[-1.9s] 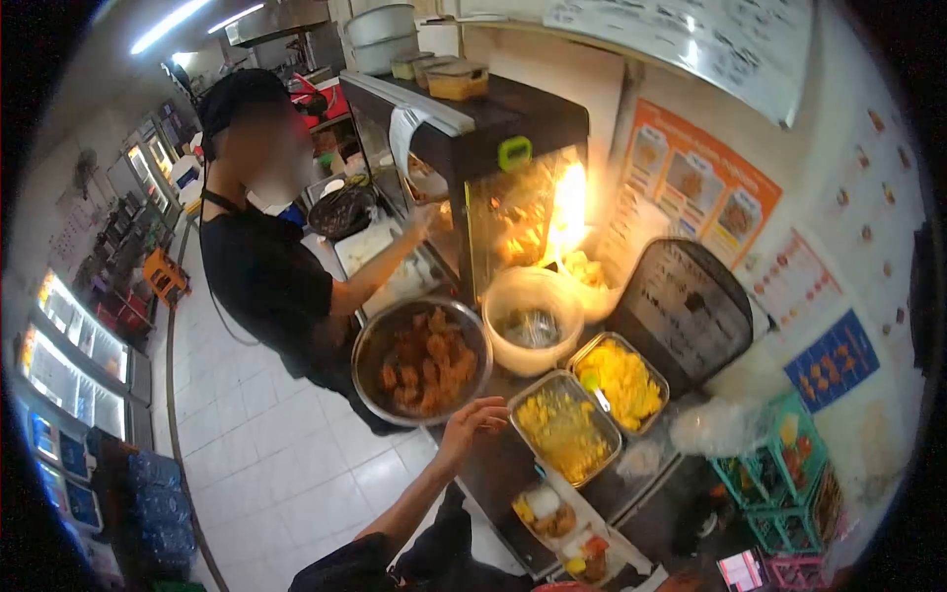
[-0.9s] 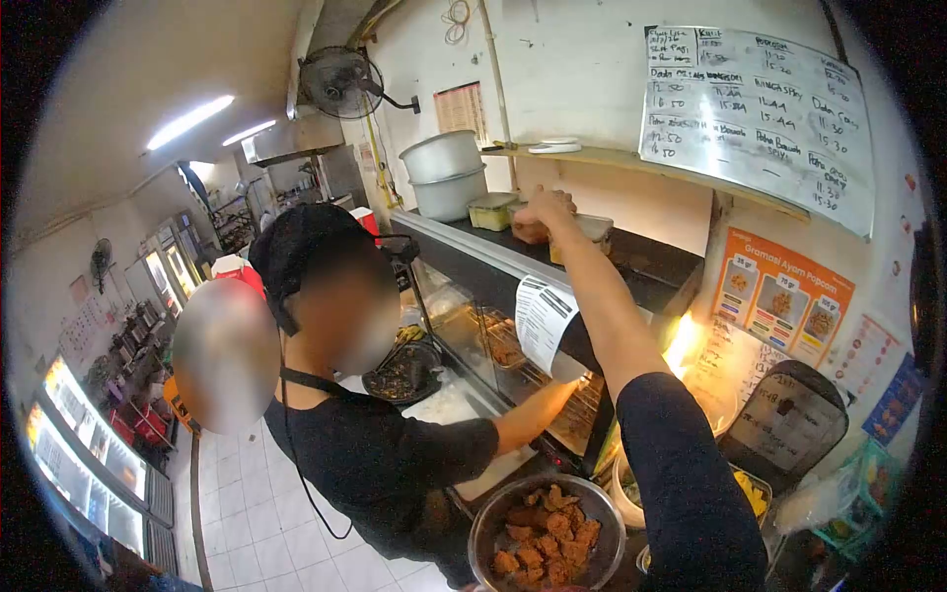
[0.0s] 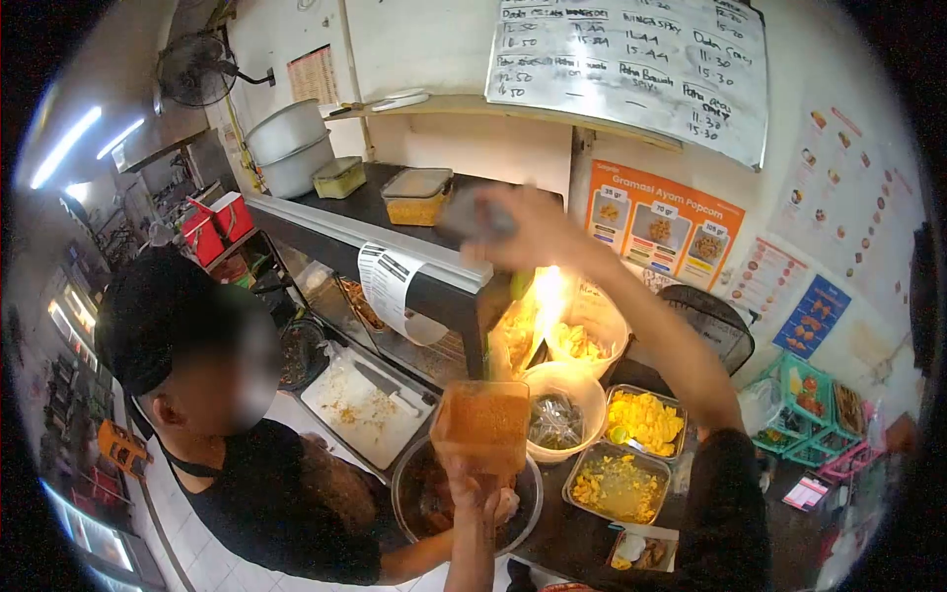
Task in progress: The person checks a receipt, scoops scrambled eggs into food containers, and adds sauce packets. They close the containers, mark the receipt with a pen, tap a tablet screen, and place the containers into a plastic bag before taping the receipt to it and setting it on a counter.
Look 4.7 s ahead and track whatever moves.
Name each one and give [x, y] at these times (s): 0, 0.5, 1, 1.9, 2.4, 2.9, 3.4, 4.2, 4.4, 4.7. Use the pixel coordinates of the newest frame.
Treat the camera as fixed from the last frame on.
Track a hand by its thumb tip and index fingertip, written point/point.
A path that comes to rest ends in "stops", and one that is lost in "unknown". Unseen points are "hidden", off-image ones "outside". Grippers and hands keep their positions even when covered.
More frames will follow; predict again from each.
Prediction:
clear tub of orange-red seasoning: [482, 426] [461, 503] [559, 506] [672, 554] [674, 559] [672, 561] [661, 564] [652, 564] [650, 564] [601, 578]
translucent plastic tub lid: [476, 216] [482, 195] hidden hidden hidden hidden hidden hidden hidden hidden
metal spoon: hidden hidden [619, 459] [695, 552] [690, 569] [689, 564] [686, 564] [681, 565] [690, 561] [696, 557]
left hand: [457, 461]/[455, 414] [432, 533]/[438, 497] [530, 526]/[531, 493] [670, 572]/[669, 531] [671, 580]/[675, 540] [667, 580]/[671, 537] [655, 584]/[662, 541] [640, 580]/[651, 546] [636, 579]/[645, 549] outside/[592, 568]
right hand: [474, 265]/[483, 202] [486, 224]/[494, 210] [650, 456]/[649, 454] [705, 561]/[704, 560] [698, 569]/[694, 569] [700, 568]/[699, 568] [681, 580]/[683, 579] [685, 566]/[683, 563] [697, 561]/[695, 559] [702, 559]/[700, 559]

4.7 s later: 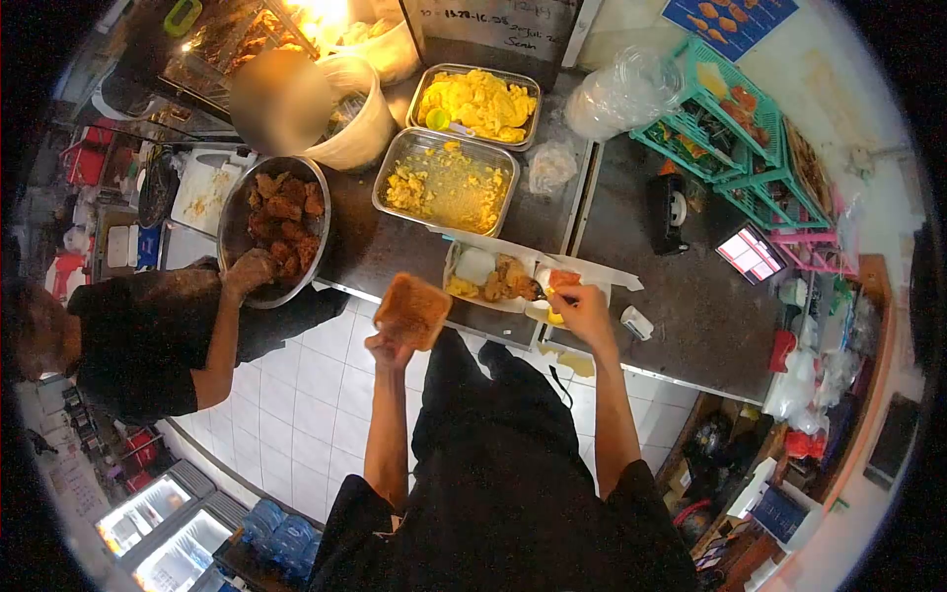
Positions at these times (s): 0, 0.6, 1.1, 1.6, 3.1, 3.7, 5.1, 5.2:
clear tub of orange-red seasoning: [413, 311] [401, 337] [410, 329] [405, 306] [151, 235] [122, 164] hidden hidden
metal spoon: [543, 292] [522, 287] [534, 272] [517, 261] hidden hidden hidden hidden
left hand: [381, 338]/[396, 295] [376, 365]/[383, 322] [379, 358]/[392, 316] [376, 341]/[396, 294] [135, 273]/[150, 234] [100, 209]/[125, 168] [114, 183]/[154, 130] [138, 206]/[177, 159]
right hand: [551, 298]/[554, 298] [538, 291]/[540, 289] [557, 282]/[559, 279] [539, 271]/[541, 271] unknown

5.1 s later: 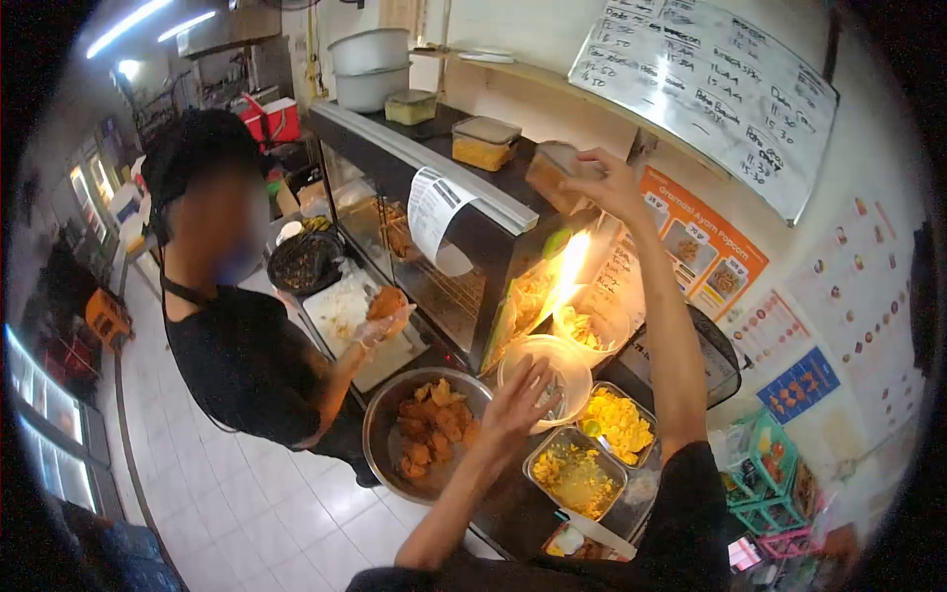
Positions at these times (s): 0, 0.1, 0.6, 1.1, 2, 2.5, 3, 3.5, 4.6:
white paper receipt: outside outside outside outside outside outside outside [660, 591] [663, 587]
translucent plastic tub lid: [567, 160] [547, 159] hidden hidden hidden hidden hidden hidden hidden
left hand: [528, 400]/[529, 357] [507, 424]/[513, 389] [528, 460]/[553, 447] outside outside outside/[685, 591] [669, 586]/[675, 575] outside/[663, 587] [658, 591]/[662, 581]
right hand: [568, 185]/[582, 157] [544, 180]/[561, 154] [558, 501]/[578, 475] outside outside outside outside [687, 569]/[687, 567] [695, 572]/[695, 568]

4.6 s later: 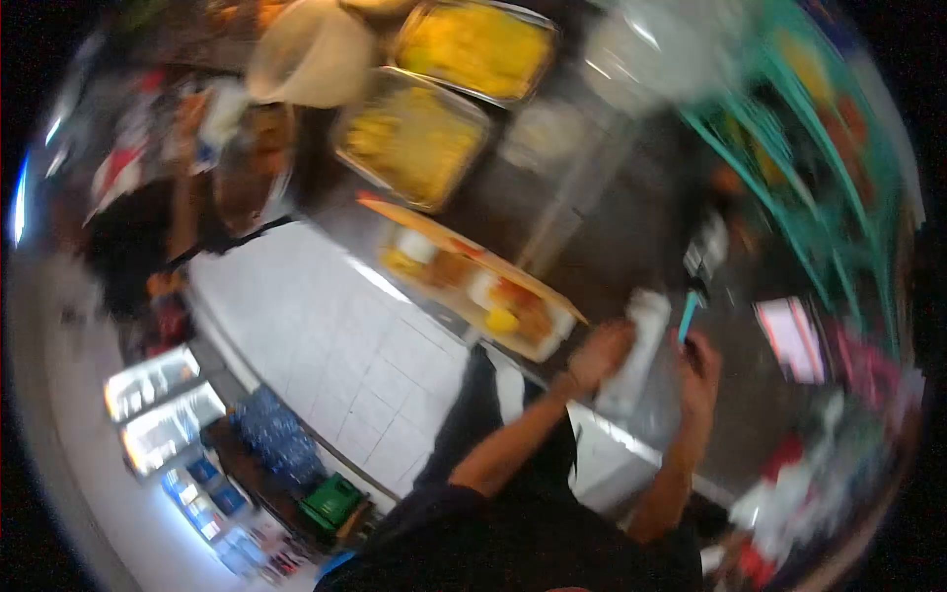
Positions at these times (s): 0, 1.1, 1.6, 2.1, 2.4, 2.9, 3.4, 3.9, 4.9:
paper meal box with chicken, rice and scrambled egg: [425, 262] [425, 262] [425, 262] [425, 262] [425, 262] [425, 262] [425, 262] [425, 262] [412, 237]
teal pen: [687, 318] [645, 382] [641, 387] [641, 409] [626, 405] [691, 418] [657, 337] stops
left hand: [624, 357]/[633, 337] [610, 373]/[639, 331] [614, 377]/[640, 332] [612, 385]/[640, 334] [608, 385]/[639, 334] [611, 388]/[640, 335] [614, 396]/[637, 344] [409, 338]/[404, 325] [356, 227]/[358, 220]
right hand: [669, 347]/[672, 336] [631, 365]/[636, 364] [630, 370]/[637, 366] [635, 388]/[640, 386] [619, 387]/[624, 384] [681, 395]/[682, 395] [641, 418]/[640, 416] [572, 360]/[586, 353] [561, 344]/[566, 344]

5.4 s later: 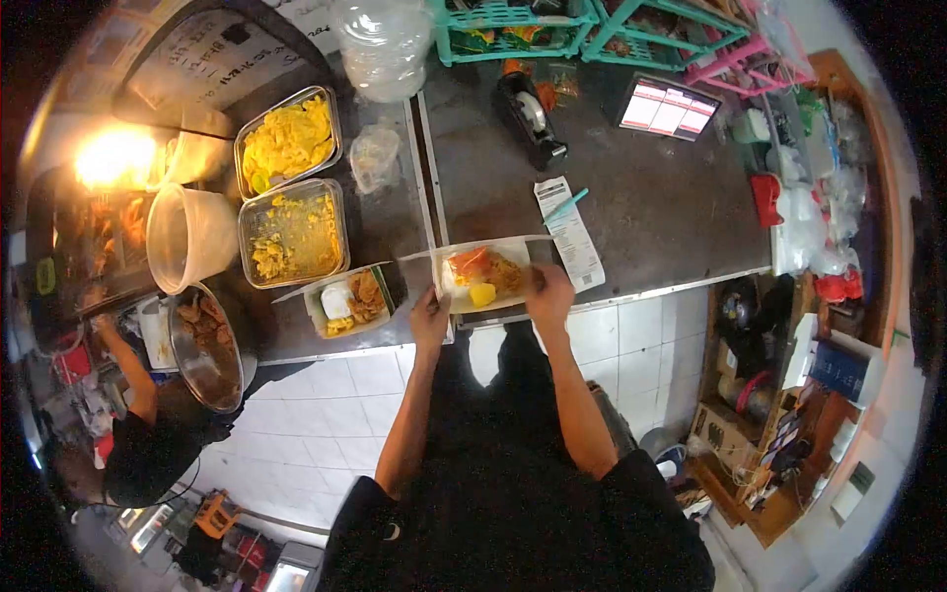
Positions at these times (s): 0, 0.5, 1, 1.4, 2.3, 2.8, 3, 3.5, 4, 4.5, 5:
paper meal box with chicken, rice and sauce packet: [484, 277] [482, 276] [488, 277] [492, 275] [485, 279] [489, 276] [493, 277] [492, 284] [492, 278] [492, 271] [492, 240]
red-orange sauce packet: [469, 262] [468, 264] [492, 262] hidden hidden hidden hidden hidden hidden hidden hidden
left hand: [449, 297]/[441, 285] [442, 295]/[439, 289] [428, 294]/[409, 276] [422, 285]/[422, 279] [441, 285]/[440, 282] [457, 276]/[442, 258] [481, 284]/[465, 246] [464, 318]/[472, 255] [466, 314]/[480, 287] [484, 306]/[490, 285] [493, 276]/[495, 253]
right hand: [517, 272]/[529, 266] [488, 267]/[495, 263] [543, 270]/[550, 263] [552, 261]/[553, 244] [526, 274]/[528, 277] [516, 272]/[526, 245] [498, 281]/[500, 244] [517, 311]/[497, 269] [526, 305]/[524, 285] [562, 266]/[562, 246] [554, 137]/[560, 137]

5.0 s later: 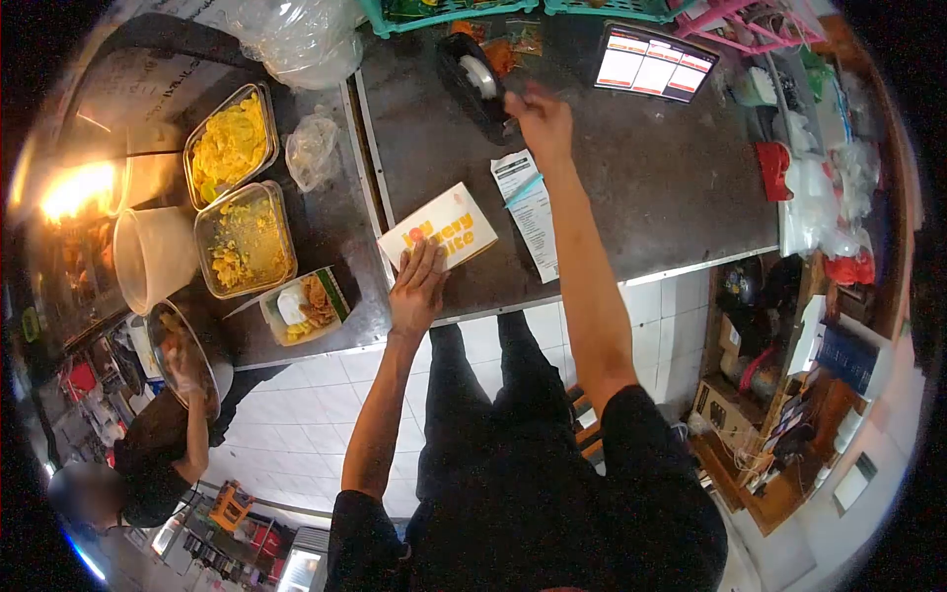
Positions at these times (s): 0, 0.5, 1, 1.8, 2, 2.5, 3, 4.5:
paper meal box with chicken, rice and sauce packet: [438, 234] [432, 213] [425, 212] [403, 229] hidden hidden hidden hidden
paper meal box with chicken, rice and scrambled egg: [303, 308] [303, 308] [303, 308] [314, 303] [374, 258] [420, 225] [430, 260] [428, 266]
left hand: [444, 273]/[442, 249] [444, 252]/[438, 227] [437, 254]/[430, 222] [291, 337]/[294, 338] [341, 315]/[340, 312] [385, 274]/[381, 275] [398, 308]/[395, 302] [367, 292]/[357, 282]
right hand: [505, 105]/[515, 104] [544, 149]/[549, 152] [459, 245]/[469, 240] [350, 301]/[354, 297] [418, 228]/[420, 222] [468, 209]/[472, 201] [488, 245]/[487, 244] [502, 269]/[500, 248]

